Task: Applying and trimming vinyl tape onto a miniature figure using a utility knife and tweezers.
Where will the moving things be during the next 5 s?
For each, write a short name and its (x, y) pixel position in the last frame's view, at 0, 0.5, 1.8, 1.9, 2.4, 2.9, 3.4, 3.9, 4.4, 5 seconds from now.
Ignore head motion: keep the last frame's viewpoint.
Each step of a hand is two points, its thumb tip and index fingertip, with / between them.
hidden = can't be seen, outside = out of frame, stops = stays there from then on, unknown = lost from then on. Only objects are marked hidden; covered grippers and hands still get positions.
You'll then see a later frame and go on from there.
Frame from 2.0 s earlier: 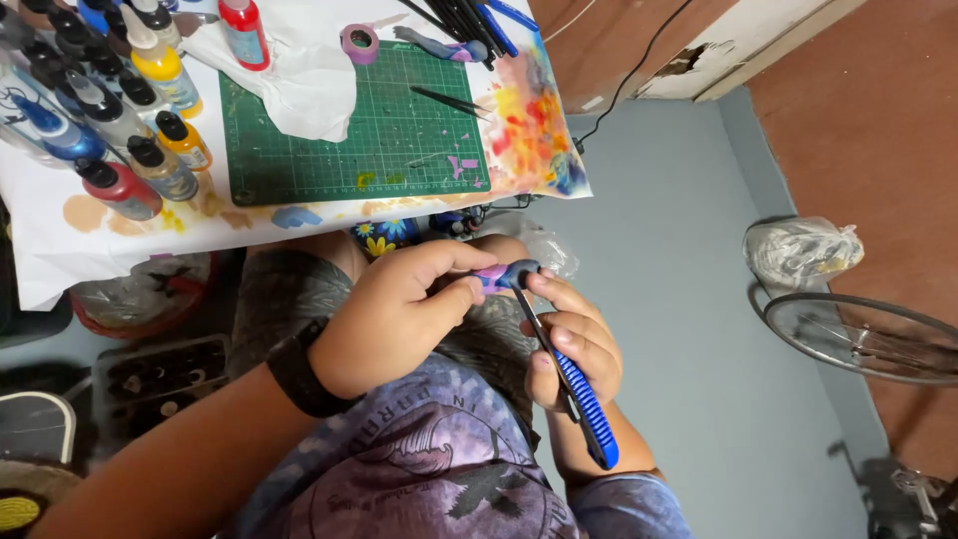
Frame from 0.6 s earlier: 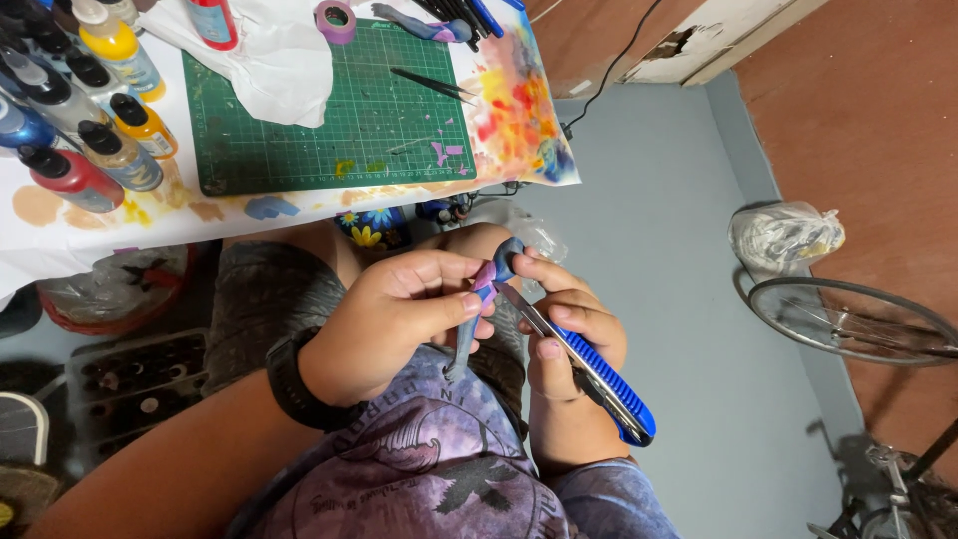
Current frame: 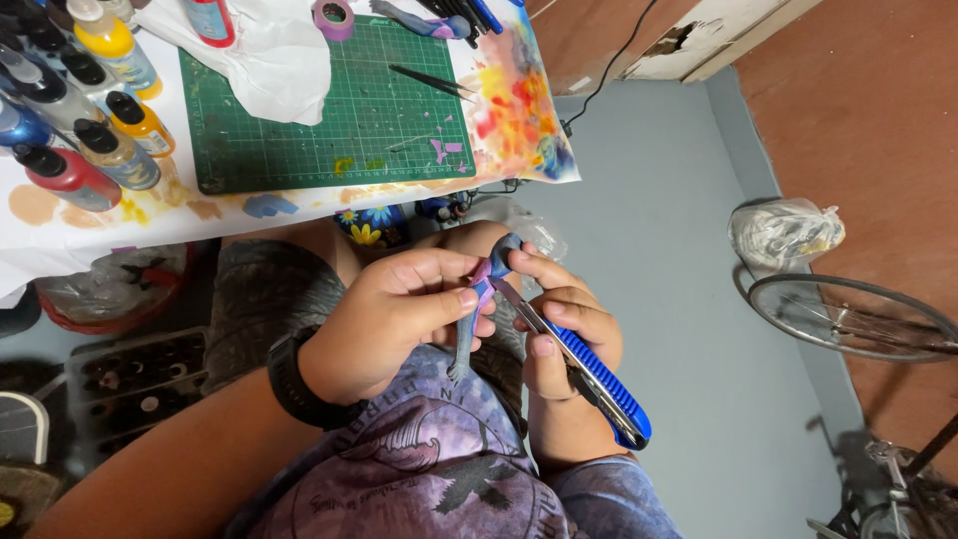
blue-gray figure arm with purple tape: (481, 287) (484, 286) (490, 289) (490, 289) (486, 286) (486, 270) (483, 270) stops
blue utility knife: (584, 374) (569, 383) (583, 390) (583, 390) (581, 385) (560, 389) (548, 387) stops
right hand: (547, 337)/(551, 316) (536, 343)/(544, 320) (544, 348)/(553, 328) (544, 348)/(553, 331) (544, 348)/(547, 330) (532, 348)/(552, 326) (523, 344)/(540, 324) stops

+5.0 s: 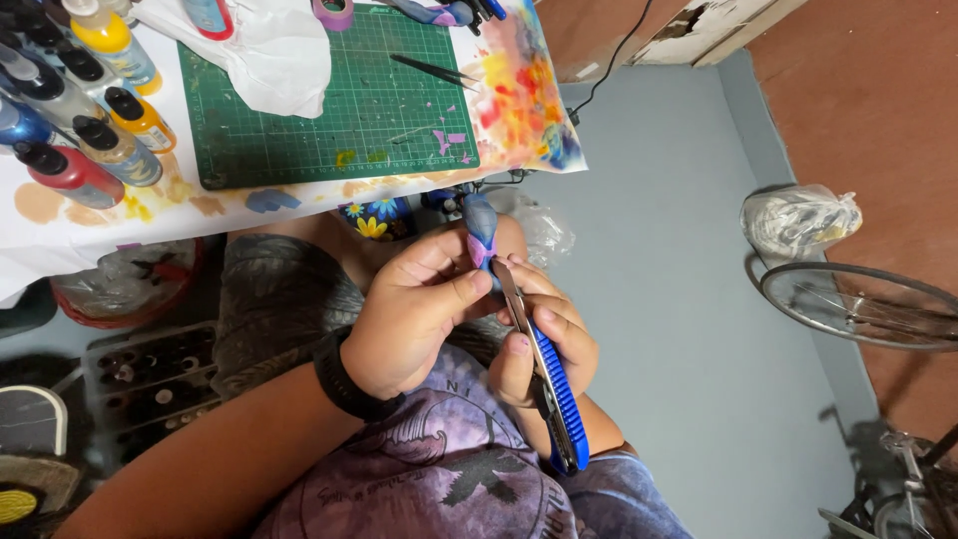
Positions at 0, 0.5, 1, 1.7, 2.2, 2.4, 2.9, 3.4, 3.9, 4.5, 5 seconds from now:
blue-gray figure arm with purple tape: (482, 256) (479, 258) (479, 258) (475, 257) (468, 251) (397, 236) (329, 132) (317, 84) (334, 109) (487, 235) (489, 240)
blue utility knife: (549, 379) (545, 380) (548, 380) (549, 382) (596, 350) (567, 275) (502, 96) hidden hidden (508, 87) (508, 87)
black tweezers: (434, 70) (434, 70) (434, 70) (434, 70) (434, 70) (434, 70) (434, 70) (424, 65) (508, 46) (580, 241) (580, 235)
left hand: (489, 278)/(495, 252) (489, 282)/(485, 267) (490, 284)/(481, 272) (493, 277)/(485, 259) (474, 264)/(478, 241) (395, 240)/(401, 214) (320, 131)/(334, 110) (304, 94)/(313, 61) (313, 116)/(326, 87) (485, 242)/(498, 209) (495, 243)/(496, 225)
right hand: (526, 340)/(544, 317) (518, 338)/(537, 318) (521, 341)/(539, 318) (517, 341)/(531, 317) (572, 313)/(581, 285) (537, 233)/(555, 214) (480, 105)/(487, 49) (447, 66)/(444, 44) (509, 53)/(508, 37) (591, 253)/(593, 228) (581, 237)/(581, 224)

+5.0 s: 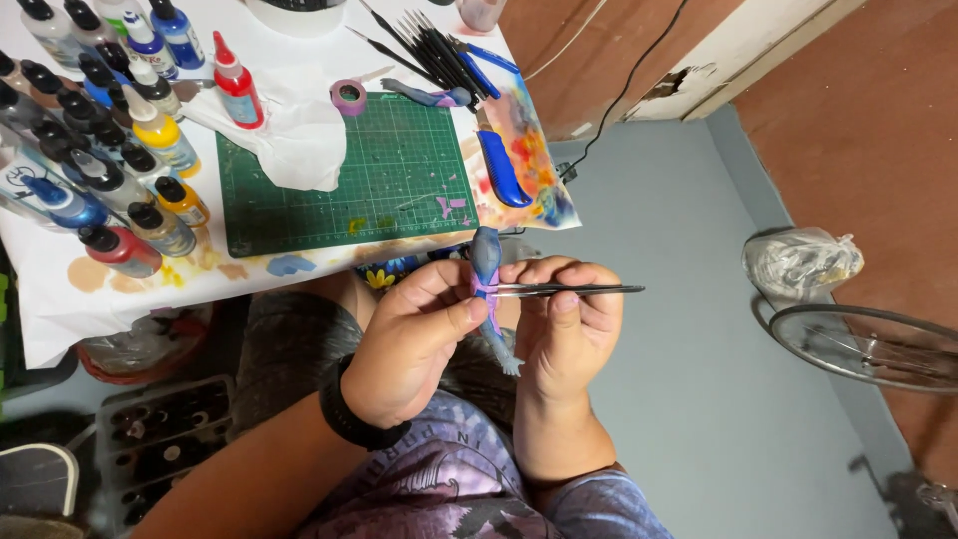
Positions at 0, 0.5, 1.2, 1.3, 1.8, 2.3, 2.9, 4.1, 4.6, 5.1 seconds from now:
right hand: (568, 291)/(568, 278) (564, 291)/(566, 278) (565, 287)/(563, 277) (565, 287)/(563, 277) (562, 288)/(561, 280) (562, 285)/(561, 278) (563, 288)/(562, 278) (564, 286)/(562, 279) (561, 285)/(557, 279) (592, 292)/(579, 284)

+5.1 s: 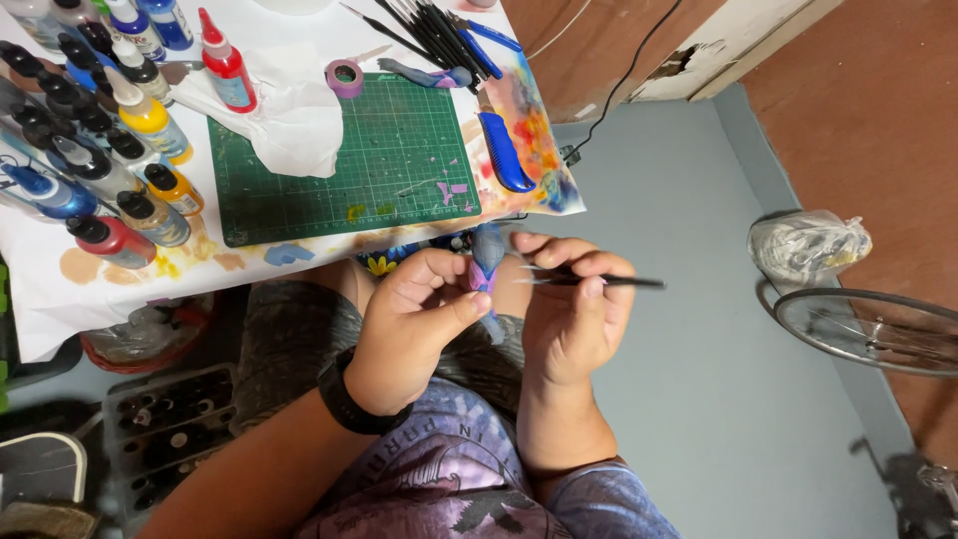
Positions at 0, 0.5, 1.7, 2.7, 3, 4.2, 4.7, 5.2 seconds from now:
blue-gray figure arm with purple tape: (484, 283) (484, 285) (478, 294) (489, 304) stops
black tweezers: (588, 279) (560, 305) (565, 276) (558, 329) (557, 328) stops
left hand: (494, 296)/(482, 272) (496, 301)/(488, 272) (485, 295)/(486, 275) (492, 301)/(493, 289) stops
right hand: (597, 281)/(584, 272) (518, 279)/(522, 276) (601, 253)/(555, 270) (540, 334)/(556, 323) (537, 332)/(551, 322) (532, 333)/(541, 324) stops

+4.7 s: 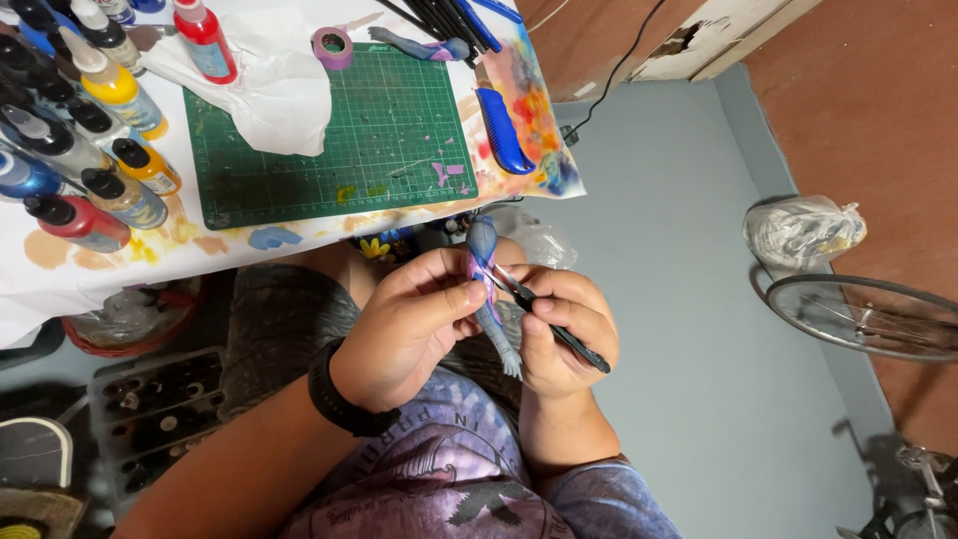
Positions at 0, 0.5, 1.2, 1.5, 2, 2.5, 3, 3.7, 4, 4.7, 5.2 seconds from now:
black tweezers: (549, 319) (550, 319) (554, 317) (556, 316) (558, 318) (555, 319) (556, 322) (569, 324) (564, 324) stops
left hand: (489, 285)/(489, 275) (492, 286)/(490, 278) (491, 286)/(490, 276) (493, 287)/(491, 277) (493, 288)/(491, 278) (491, 289)/(490, 282) (491, 290)/(489, 282) (495, 305)/(486, 290) stops
right hand: (528, 320)/(537, 310) (531, 321)/(540, 311) (536, 319)/(546, 312) (538, 315)/(548, 309) (536, 316)/(547, 309) (537, 317)/(544, 311) (537, 323)/(546, 316) (556, 329)/(570, 317) (548, 330)/(565, 320) (539, 329)/(559, 322) (542, 336)/(562, 326)

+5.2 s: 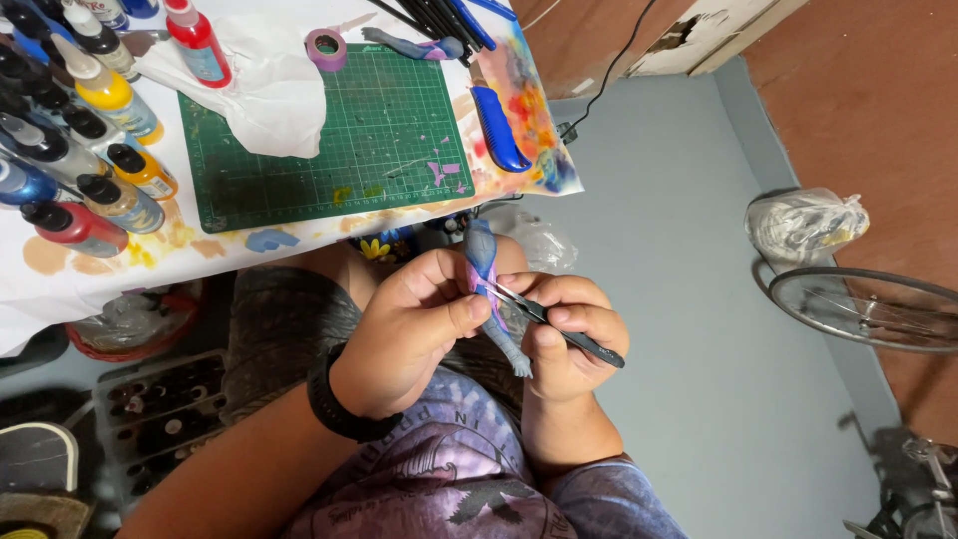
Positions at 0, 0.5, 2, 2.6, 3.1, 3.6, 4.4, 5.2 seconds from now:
blue-gray figure arm with purple tape: (485, 292) (485, 293) (478, 273) (478, 275) (478, 275) (479, 275) (474, 271) (484, 276)
black tweezers: (555, 323) (556, 323) (540, 331) (540, 333) (542, 333) (542, 335) (603, 337) (544, 303)
left hand: (492, 299)/(484, 287) (494, 300)/(485, 290) (499, 291)/(482, 275) (502, 292)/(486, 279) (503, 292)/(486, 277) (501, 295)/(484, 280) (490, 281)/(478, 261) (478, 282)/(483, 248)
right hand: (539, 334)/(560, 323) (544, 335)/(561, 325) (521, 338)/(535, 330) (523, 339)/(536, 331) (527, 340)/(540, 333) (528, 341)/(541, 333) (610, 354)/(592, 322) (517, 283)/(518, 258)

